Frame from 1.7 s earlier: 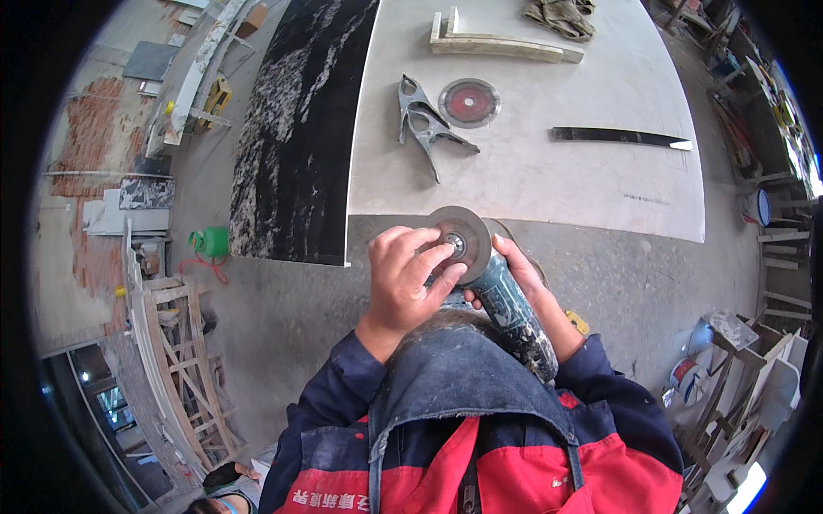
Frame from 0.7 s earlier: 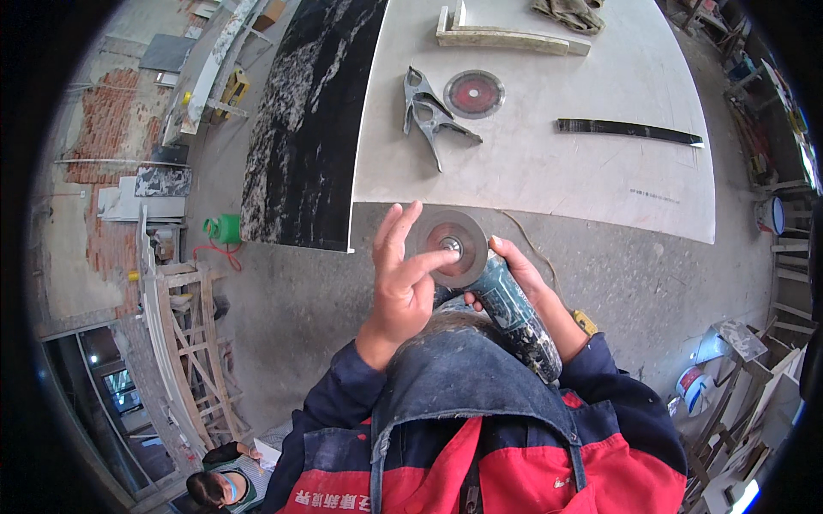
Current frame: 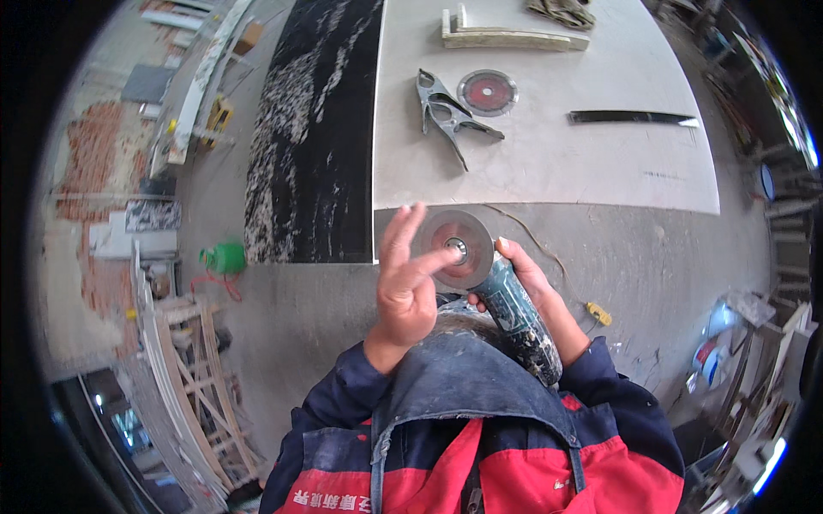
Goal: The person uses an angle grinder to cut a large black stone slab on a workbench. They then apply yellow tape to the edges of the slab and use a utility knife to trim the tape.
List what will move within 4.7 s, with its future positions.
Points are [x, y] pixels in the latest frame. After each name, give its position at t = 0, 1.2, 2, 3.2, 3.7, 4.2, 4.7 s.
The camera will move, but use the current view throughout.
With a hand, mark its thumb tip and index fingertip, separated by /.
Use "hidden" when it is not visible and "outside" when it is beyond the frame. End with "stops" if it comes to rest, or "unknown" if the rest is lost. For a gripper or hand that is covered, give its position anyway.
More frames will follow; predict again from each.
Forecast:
teal angle grinder: [504, 298] [458, 335] [415, 319] [405, 309] stops
left hand: [434, 263]/[442, 239] [408, 366]/[424, 319] [340, 279]/[353, 280] [320, 264]/[335, 268] stops
right hand: [501, 235]/[462, 259] [477, 318]/[489, 283] [403, 311]/[428, 278] [389, 307]/[410, 274] [391, 305]/[412, 272] [389, 304]/[411, 272] [387, 311]/[409, 273]

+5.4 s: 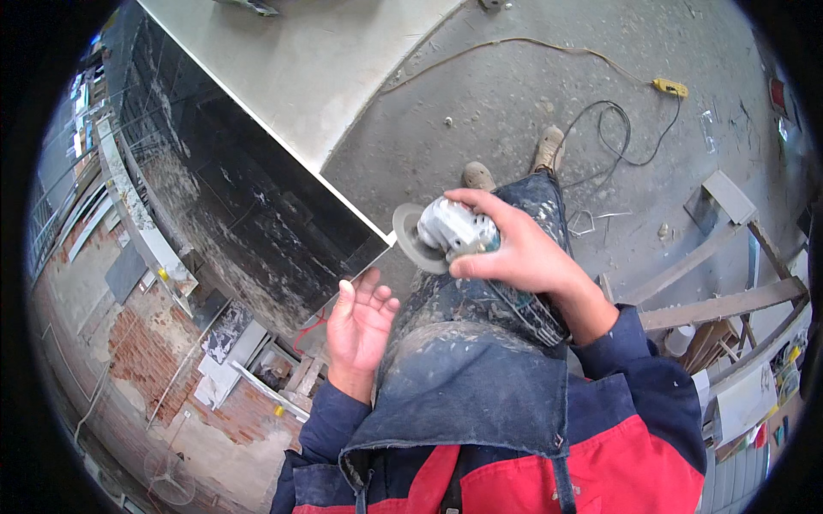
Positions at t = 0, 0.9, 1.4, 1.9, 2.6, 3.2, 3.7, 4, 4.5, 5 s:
teal angle grinder: [484, 252] [478, 249] [475, 245] [475, 245] [481, 250] [374, 297] [390, 306] [416, 298] [454, 271] [481, 255]
right hand: [461, 273]/[454, 200] [457, 267]/[450, 193] [451, 256]/[447, 186] [450, 256]/[447, 184] [464, 249]/[469, 178] [440, 272]/[421, 184] [475, 276]/[469, 186] [460, 277]/[453, 193] [461, 265]/[454, 190] [453, 259]/[464, 181]

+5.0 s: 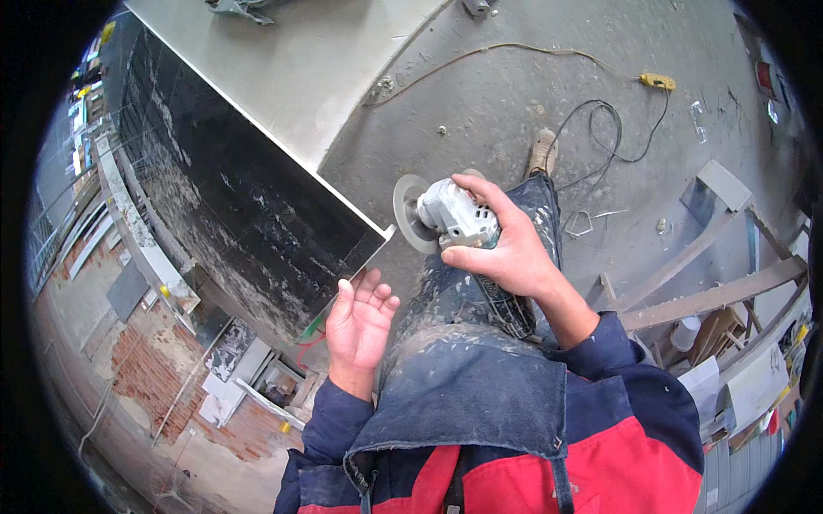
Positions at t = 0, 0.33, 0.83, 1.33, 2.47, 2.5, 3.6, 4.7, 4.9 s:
teal angle grinder: [476, 240] [455, 237] [456, 224] [459, 223] hidden outside outside stops
long black veined stone slab: [180, 135] [180, 135] [180, 135] [180, 135] [123, 116] [125, 122] outside stops
right hand: [450, 255]/[458, 179] [432, 253]/[440, 175] [429, 235]/[437, 163] [436, 213]/[443, 155] outside outside [316, 209]/[295, 162] [157, 185]/[153, 172] [156, 169]/[156, 157]

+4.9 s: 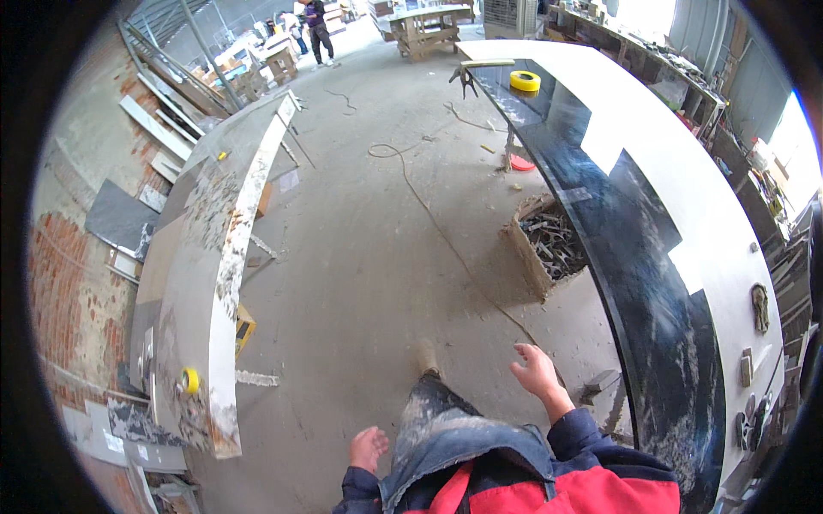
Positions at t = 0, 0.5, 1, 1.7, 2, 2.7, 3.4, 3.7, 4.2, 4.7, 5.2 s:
grey metal spring clamp: [457, 75] [457, 75] [457, 75] [456, 84] [458, 90] [432, 73] [459, 81] [519, 95] [615, 116] [622, 112] [622, 112]
grey metal spring clamp: [468, 84] [468, 84] [468, 84] hidden hidden [461, 120] [461, 77] [528, 97] [618, 125] [632, 131] [632, 131]
pale L-shaped stone strip: [487, 63] [487, 63] [487, 63] [487, 63] [487, 63] [487, 63] [487, 63] [485, 66] [480, 39] [566, 62] [584, 77]
yellow tape roll: [525, 81] [525, 81] [525, 81] [525, 81] [525, 81] [525, 81] [525, 81] [525, 81] [525, 81] [520, 89] [603, 117]
left hand: [372, 427]/[376, 427] [385, 184]/[386, 185] [411, 112]/[412, 102] [446, 102]/[464, 94] [449, 107]/[463, 99] [423, 85]/[434, 82] [462, 87]/[468, 77] [462, 89]/[464, 81] [444, 51]/[448, 48] [547, 77]/[554, 74] [568, 91]/[573, 88]
right hand: [514, 364]/[518, 346] [492, 237]/[501, 231] [467, 134]/[479, 132] [454, 126]/[470, 127] [460, 133]/[473, 133] [449, 142]/[469, 144] [452, 94]/[453, 91] [525, 99]/[519, 101] [602, 109]/[606, 128] [524, 103]/[530, 113] [604, 135]/[603, 148]

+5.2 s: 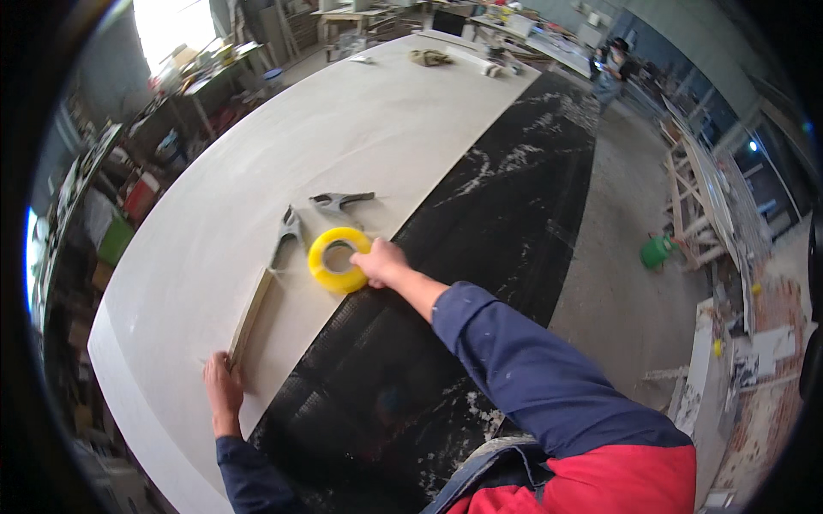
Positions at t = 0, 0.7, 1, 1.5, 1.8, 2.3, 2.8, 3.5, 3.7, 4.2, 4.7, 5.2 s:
long black veined stone slab: [495, 244] [472, 250] [488, 245] [493, 228] [492, 222] [504, 216] [474, 288] [500, 223] [497, 214] [502, 208] [500, 207] [512, 196]
pale L-shaped stone strip: [249, 321] [188, 345] stops
yellow tape roll: [339, 260] [257, 273] stops
left hand: [235, 369]/[225, 359] outside outside outside outside outside outside outside outside outside outside outside
right hand: [358, 259]/[372, 258] [555, 271]/[550, 279] [548, 247]/[539, 254] [555, 237]/[546, 252] [556, 240]/[546, 254] [559, 228]/[552, 239] [568, 220]/[558, 229] [557, 214]/[550, 227] [554, 217]/[549, 228] [557, 215]/[553, 230] [559, 213]/[555, 229] [565, 202]/[559, 216]

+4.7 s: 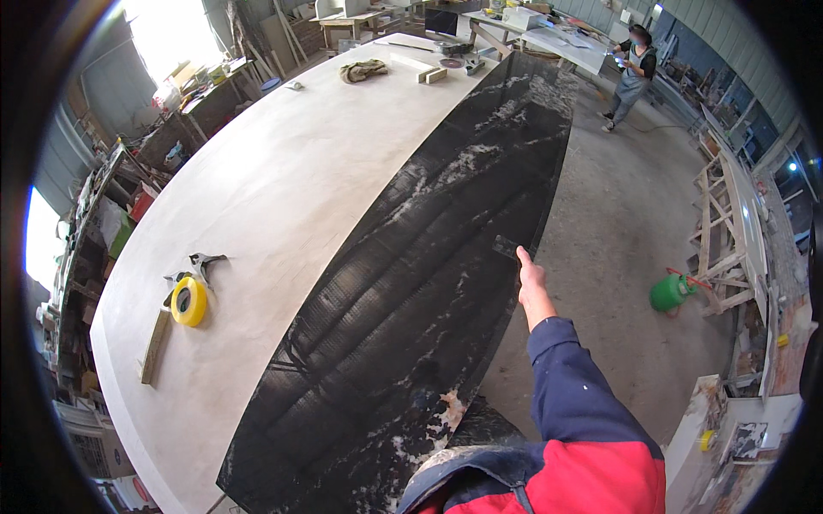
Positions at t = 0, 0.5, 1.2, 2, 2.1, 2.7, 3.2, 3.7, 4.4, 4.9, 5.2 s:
long black veined stone slab: [424, 244] [437, 232] [405, 338] [387, 356] [387, 348] [413, 325] [399, 331] [394, 358] [388, 385] [425, 322] [435, 242]
left hand: outside outside outside [247, 475]/[246, 466] [246, 477]/[246, 469] [259, 493]/[265, 484] outside/[310, 513] outside outside [239, 464]/[243, 470] [223, 471]/[220, 463]
right hand: [519, 247]/[519, 263] [529, 233]/[527, 248] [524, 240]/[517, 249] [498, 329]/[487, 339] [493, 331]/[482, 344] [486, 337]/[482, 358] [489, 331]/[484, 345] [491, 335]/[479, 338] [443, 474]/[442, 473] [506, 479]/[504, 475] [540, 425]/[535, 424]

